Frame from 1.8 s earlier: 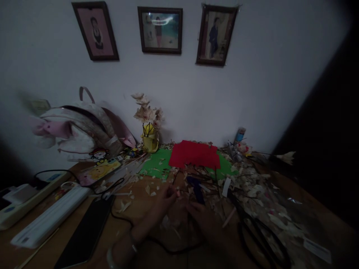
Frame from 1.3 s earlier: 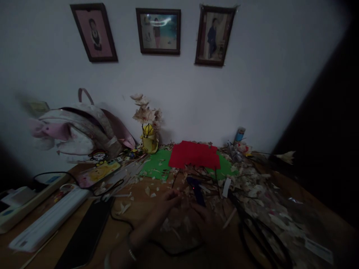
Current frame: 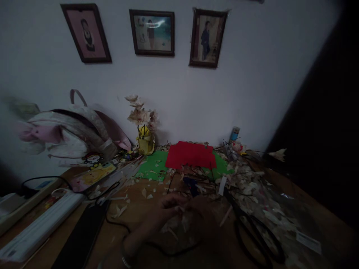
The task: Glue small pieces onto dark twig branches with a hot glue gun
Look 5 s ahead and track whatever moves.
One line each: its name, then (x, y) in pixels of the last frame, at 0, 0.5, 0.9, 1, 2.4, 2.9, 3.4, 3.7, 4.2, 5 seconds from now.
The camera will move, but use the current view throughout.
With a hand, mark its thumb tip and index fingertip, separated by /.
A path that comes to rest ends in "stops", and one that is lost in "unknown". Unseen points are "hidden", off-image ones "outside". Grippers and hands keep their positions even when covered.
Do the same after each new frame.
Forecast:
thin dark twig: hidden hidden hidden hidden hidden hidden (179, 214) (179, 216) (179, 217) (177, 223)
small pale petal piece: (182, 208) (182, 204) (183, 200) (183, 200) hidden (176, 195) (181, 201) (178, 195) (176, 194) (181, 201)
left hand: (184, 209)/(184, 205) (184, 206)/(180, 204) (182, 200)/(179, 197) (182, 201)/(180, 198) (181, 203)/(187, 203) (181, 196)/(178, 199) (183, 204)/(181, 205) (181, 199)/(179, 203) (179, 197)/(177, 199) (185, 202)/(181, 206)

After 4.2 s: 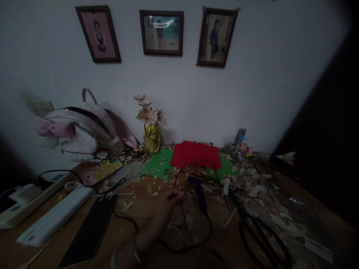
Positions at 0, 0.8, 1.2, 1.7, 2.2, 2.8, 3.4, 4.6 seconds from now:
blue hot glue gun: (197, 188) (197, 188) (198, 187) (210, 182) (205, 186) (202, 192) stops
thin dark twig: (185, 215) (182, 221) (179, 217) (177, 216) (175, 212) (176, 213) stops
small pale petal piece: (182, 193) (187, 199) (182, 195) (181, 193) stops
left hand: (185, 195)/(183, 197) (190, 201)/(186, 204) (187, 195)/(183, 199) (184, 192)/(181, 199) stops
right hand: (206, 245)/(201, 239) (235, 218)/(231, 213) (194, 196)/(199, 185) (206, 187)/(209, 187) (206, 196)/(204, 191) (205, 200)/(204, 195) stops

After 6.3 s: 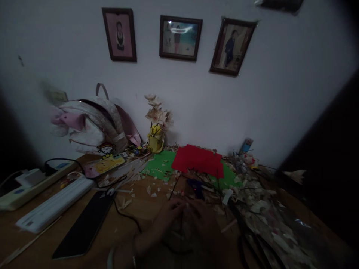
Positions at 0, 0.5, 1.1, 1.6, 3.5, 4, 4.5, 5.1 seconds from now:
right hand: (190, 211)/(185, 202) (188, 209)/(188, 211) (190, 206)/(191, 208) (189, 208)/(189, 208) (193, 204)/(194, 206) stops

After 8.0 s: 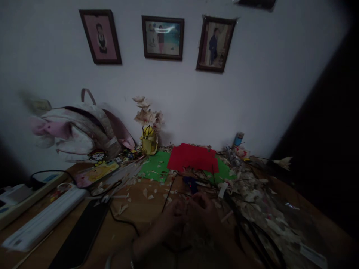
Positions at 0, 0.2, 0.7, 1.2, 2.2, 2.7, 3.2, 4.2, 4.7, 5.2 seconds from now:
left hand: (188, 220)/(182, 211) (189, 221)/(183, 211) (189, 223)/(188, 202) (187, 224)/(189, 201) (188, 223)/(188, 201) (190, 218)/(186, 200) (189, 221)/(187, 200) (189, 221)/(187, 200) (188, 219)/(186, 202) (189, 212)/(182, 198)
right hand: (190, 201)/(192, 198) (190, 201)/(192, 199) (193, 199)/(192, 199) (191, 202)/(191, 201) (193, 198)/(193, 199) (191, 202)/(192, 203) (190, 202)/(191, 203) (191, 200)/(192, 202) (191, 200)/(193, 203) (197, 192)/(200, 190)

